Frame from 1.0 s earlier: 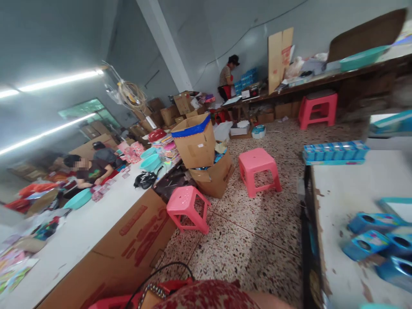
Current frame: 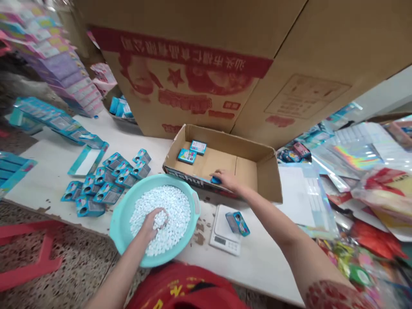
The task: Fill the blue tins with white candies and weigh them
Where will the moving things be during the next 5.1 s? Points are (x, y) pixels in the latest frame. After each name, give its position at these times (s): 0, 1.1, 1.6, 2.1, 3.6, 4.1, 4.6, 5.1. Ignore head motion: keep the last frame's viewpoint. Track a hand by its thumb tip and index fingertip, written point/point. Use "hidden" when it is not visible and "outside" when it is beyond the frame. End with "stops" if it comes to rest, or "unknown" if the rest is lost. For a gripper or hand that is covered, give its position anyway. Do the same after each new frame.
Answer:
blue candy tin: (216, 180) (197, 226) (216, 243) (180, 254) (172, 224) (172, 222) (171, 219) (175, 225)
right hand: (219, 185)/(212, 177) (194, 226)/(196, 215) (230, 220)/(206, 213) (186, 237)/(181, 227) (165, 227)/(169, 218) (164, 225)/(169, 214) (163, 225)/(168, 214) (169, 228)/(175, 217)

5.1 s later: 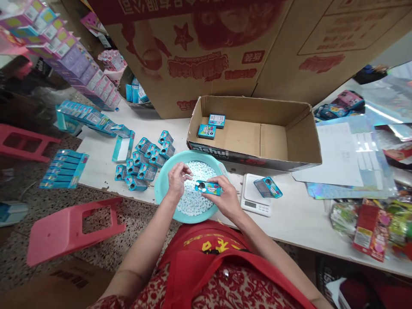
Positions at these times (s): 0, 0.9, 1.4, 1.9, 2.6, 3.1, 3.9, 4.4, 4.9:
blue candy tin: (208, 188) (208, 182) (200, 185) (200, 186) (204, 188) (205, 186) (206, 189) (232, 203) (237, 208)
left hand: (186, 165)/(191, 170) (193, 179)/(191, 179) (183, 165)/(184, 168) (190, 164)/(189, 166) (194, 165)/(195, 164) (198, 164)/(196, 164) (201, 163)/(198, 167) (198, 177)/(196, 174) (208, 189)/(204, 188)
right hand: (203, 191)/(206, 182) (203, 185)/(207, 178) (197, 189)/(197, 182) (199, 190)/(199, 183) (201, 191)/(203, 184) (200, 190)/(204, 183) (200, 191)/(203, 183) (226, 208)/(233, 197) (236, 210)/(240, 204)

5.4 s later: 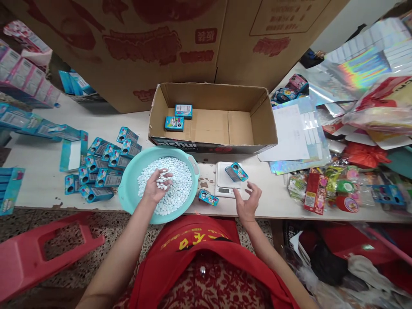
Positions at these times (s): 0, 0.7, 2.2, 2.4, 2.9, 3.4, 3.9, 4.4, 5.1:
blue candy tin: (236, 173) (225, 173) (234, 175) (233, 174) (233, 175) (233, 174) (186, 183) (193, 179) (236, 175)
left hand: (162, 169)/(164, 172) (160, 159)/(163, 173) (170, 194)/(169, 187) (169, 193)/(169, 187) (172, 191)/(172, 188) (174, 188)/(175, 187) (162, 164)/(173, 165) unknown
right hand: (234, 189)/(245, 182) (217, 176)/(224, 168) (231, 175)/(237, 169) (242, 176)/(246, 170) (256, 184)/(251, 183) (231, 178)/(239, 174) (184, 186)/(182, 178) (194, 187)/(199, 176) (245, 181)/(251, 175)

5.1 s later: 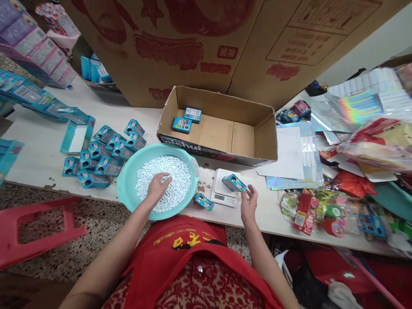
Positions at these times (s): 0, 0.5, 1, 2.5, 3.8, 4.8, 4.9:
blue candy tin: (234, 183) (234, 183) (234, 183) (234, 183) (234, 183) (231, 177) (221, 176)
right hand: (242, 190)/(248, 186) (256, 200)/(253, 198) (254, 199)/(251, 198) (242, 196)/(245, 192) (237, 195)/(241, 189) (227, 182)/(233, 179) (217, 182)/(222, 177)

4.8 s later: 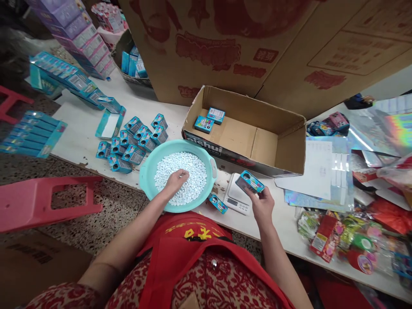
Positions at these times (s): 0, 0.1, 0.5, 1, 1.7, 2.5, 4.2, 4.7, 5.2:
blue candy tin: (218, 203) (218, 203) (218, 203) (219, 202) (249, 191) (250, 188) (132, 166) stops
blue candy tin: (250, 183) (240, 180) (161, 165) (135, 163) (135, 163) (128, 156) stops
blue candy tin: (204, 124) (204, 124) (204, 124) (204, 124) (204, 124) (204, 124) hidden (210, 141) (242, 173)
left hand: (189, 174)/(189, 174) (193, 177)/(193, 171) (163, 172)/(154, 163) (139, 169)/(130, 163) (136, 168)/(130, 162) (185, 175)/(187, 173) (156, 172)/(156, 166) (201, 184)/(199, 176) (190, 184)/(187, 184)
right hand: (246, 188)/(251, 185) (236, 186)/(241, 182) (208, 187)/(216, 171) (216, 203)/(220, 199) (265, 198)/(266, 192) (246, 188)/(252, 188) unknown

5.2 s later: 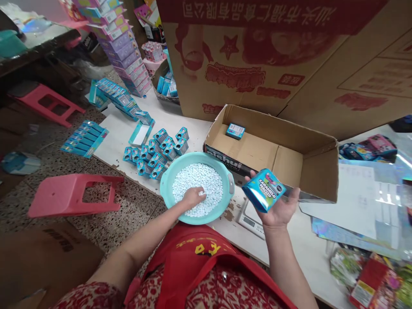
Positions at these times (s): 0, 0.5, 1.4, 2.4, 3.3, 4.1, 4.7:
blue candy tin: (264, 191) (228, 202) (209, 196) (208, 192) (222, 193) (209, 192) (209, 192)
left hand: (207, 195)/(204, 195) (195, 175)/(197, 179) (203, 172)/(201, 174) (204, 174)/(204, 176) (195, 186)/(190, 179) (197, 173)/(195, 176) (200, 167)/(198, 172)
right hand: (292, 183)/(267, 173) (238, 191)/(227, 188) (203, 198)/(207, 191) (202, 197)/(205, 189) (215, 197)/(221, 189) (208, 194)/(211, 189) (205, 194)/(208, 189)

